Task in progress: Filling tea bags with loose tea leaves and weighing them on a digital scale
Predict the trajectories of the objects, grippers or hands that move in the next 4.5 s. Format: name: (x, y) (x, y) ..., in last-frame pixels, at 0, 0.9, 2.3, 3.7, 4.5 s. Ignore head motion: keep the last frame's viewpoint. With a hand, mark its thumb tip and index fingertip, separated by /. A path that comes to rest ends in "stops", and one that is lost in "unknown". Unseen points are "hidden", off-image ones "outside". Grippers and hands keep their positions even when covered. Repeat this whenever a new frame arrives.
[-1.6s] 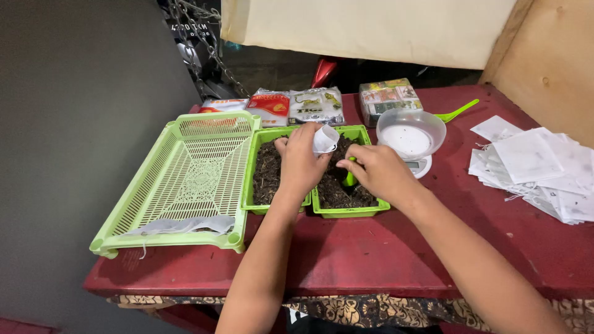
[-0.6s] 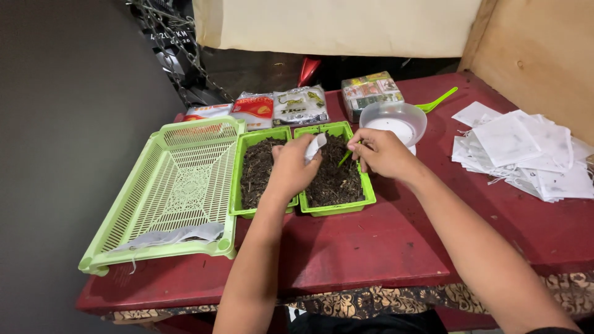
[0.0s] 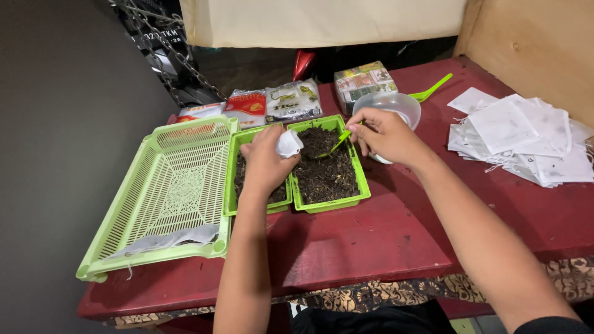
white drawstring tea bag: (289, 145) (311, 157) (293, 147) (261, 136) (286, 146)
green plastic spoon: (338, 144) (326, 146) (346, 122) (335, 140) (338, 138)
left hand: (294, 156)/(289, 135) (316, 170)/(315, 149) (304, 157)/(298, 137) (278, 122)/(275, 124) (296, 155)/(288, 143)
right hand: (353, 128)/(345, 126) (335, 131)/(331, 135) (372, 86)/(367, 99) (342, 134)/(338, 140) (344, 127)/(339, 131)

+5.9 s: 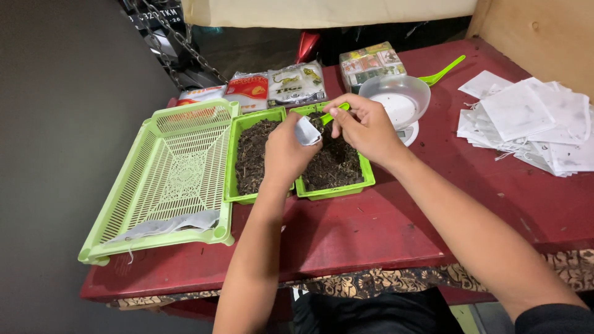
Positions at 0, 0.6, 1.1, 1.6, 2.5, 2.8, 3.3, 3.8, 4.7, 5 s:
white drawstring tea bag: (307, 133) (296, 124) (291, 122) (289, 123) (296, 130) (299, 135) (310, 139) (294, 128) (310, 133) (325, 130)
green plastic spoon: (329, 116) (331, 90) (330, 113) (328, 113) (340, 124) (346, 116) (340, 114) (321, 106) hidden hidden
left hand: (319, 144)/(305, 125) (314, 135)/(300, 113) (305, 126)/(299, 113) (305, 122)/(297, 112) (304, 142)/(293, 120) (302, 148)/(296, 122) (318, 153)/(312, 120) (315, 135)/(293, 112) (329, 144)/(306, 123) (326, 135)/(315, 114)
right hand: (332, 111)/(322, 108) (359, 86)/(347, 79) (340, 112)/(331, 105) (330, 120)/(323, 114) (351, 107)/(343, 111) (367, 92)/(357, 96) (350, 99)/(341, 101) (338, 102)/(325, 99) (323, 130)/(323, 126) (336, 114)/(334, 114)

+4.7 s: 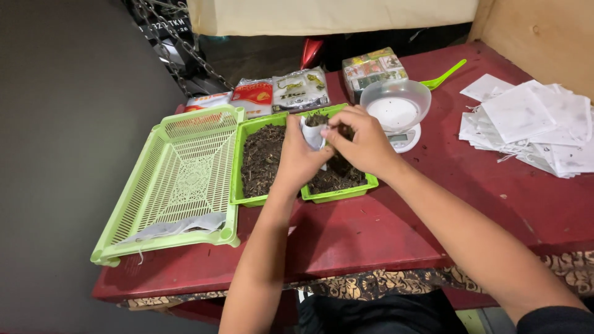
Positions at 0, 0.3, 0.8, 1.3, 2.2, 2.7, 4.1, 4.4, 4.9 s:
white drawstring tea bag: (315, 135) (329, 133) (329, 134) (338, 135) (336, 131) (336, 126) (340, 122) (339, 130) (337, 131)
left hand: (333, 147)/(310, 126) (330, 138)/(320, 117) (317, 122)/(313, 127) (330, 133)/(334, 115) (315, 122)/(312, 121) (292, 121)/(292, 120) (298, 125)/(298, 125) (302, 125)/(301, 124) (303, 125)/(305, 126)
right hand: (327, 133)/(328, 128) (340, 117)/(338, 117) (343, 115)/(341, 116) (342, 117)/(340, 115) (334, 140)/(335, 120) (339, 138)/(339, 113) (343, 133)/(350, 118) (342, 130)/(346, 121) (341, 131)/(343, 123)

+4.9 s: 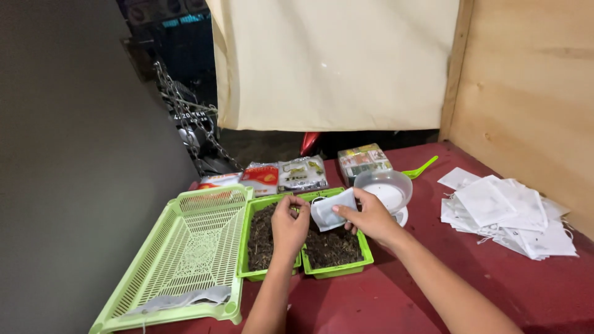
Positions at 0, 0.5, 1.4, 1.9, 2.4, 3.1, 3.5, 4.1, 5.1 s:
white drawstring tea bag: (332, 210) (337, 208) (340, 194) (330, 211) (334, 215) (326, 214) (325, 215) (312, 215) (300, 212)
left hand: (303, 204)/(304, 204) (307, 205)/(307, 204) (330, 220)/(312, 193) (324, 202)/(321, 201) (325, 207)/(324, 203) (315, 206)/(312, 207) (314, 205)/(311, 208) (303, 203)/(303, 205) (316, 213)/(307, 212)
right hand: (335, 209)/(337, 203) (340, 206)/(342, 201) (338, 200)/(344, 192) (332, 208)/(333, 197) (342, 202)/(338, 195) (400, 242)/(394, 233) (405, 237)/(390, 230) (406, 230)/(393, 223) (339, 197)/(340, 196)

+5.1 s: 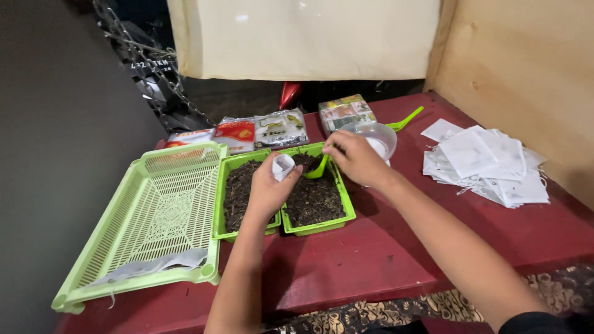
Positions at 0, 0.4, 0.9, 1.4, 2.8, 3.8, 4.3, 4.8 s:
white drawstring tea bag: (283, 167) (281, 175) (283, 179) (285, 181) (286, 180) (281, 168) (283, 172) (280, 174)
green plastic spoon: (321, 167) (311, 176) (306, 180) (319, 164) (309, 157) (316, 130) (309, 177) (319, 158)
left hand: (300, 168)/(291, 167) (291, 184)/(278, 167) (290, 192)/(281, 172) (289, 195)/(281, 171) (298, 192)/(286, 169) (302, 168)/(283, 152) (304, 174)/(288, 150) (288, 182)/(281, 155)
right hand: (325, 150)/(326, 148) (316, 150)/(316, 157) (308, 170)/(308, 169) (332, 149)/(329, 153) (320, 148)/(310, 144) (341, 124)/(334, 120) (322, 179)/(326, 176) (331, 159)/(333, 160)

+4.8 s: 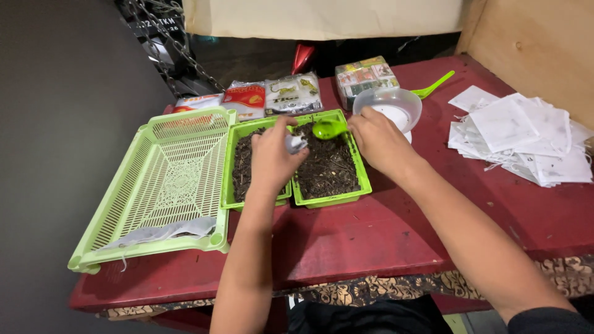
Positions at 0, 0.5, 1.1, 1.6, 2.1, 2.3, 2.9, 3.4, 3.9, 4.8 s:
white drawstring tea bag: (295, 144) (297, 147) (294, 138) (290, 135) (293, 138) (297, 141) (295, 135) (294, 135) (313, 140) (328, 134)
green plastic spoon: (338, 128) (330, 143) (319, 117) (327, 118) (329, 141) (333, 129) (323, 105) (331, 141) (337, 142) (347, 144)
left hand: (303, 153)/(297, 124) (308, 161)/(294, 136) (318, 144)/(298, 127) (310, 143)/(292, 128) (310, 148)/(293, 130) (310, 154)/(296, 133) (320, 139)/(300, 122) (320, 143)/(302, 122) (330, 160)/(313, 121) (326, 134)/(319, 124)
right hand: (352, 129)/(353, 130) (342, 137)/(339, 140) (339, 120)/(331, 117) (339, 123)/(336, 120) (339, 138)/(336, 142) (348, 123)/(341, 128) (345, 113)/(338, 108) (334, 149)/(339, 152) (326, 146)/(326, 141) (343, 122)/(341, 121)

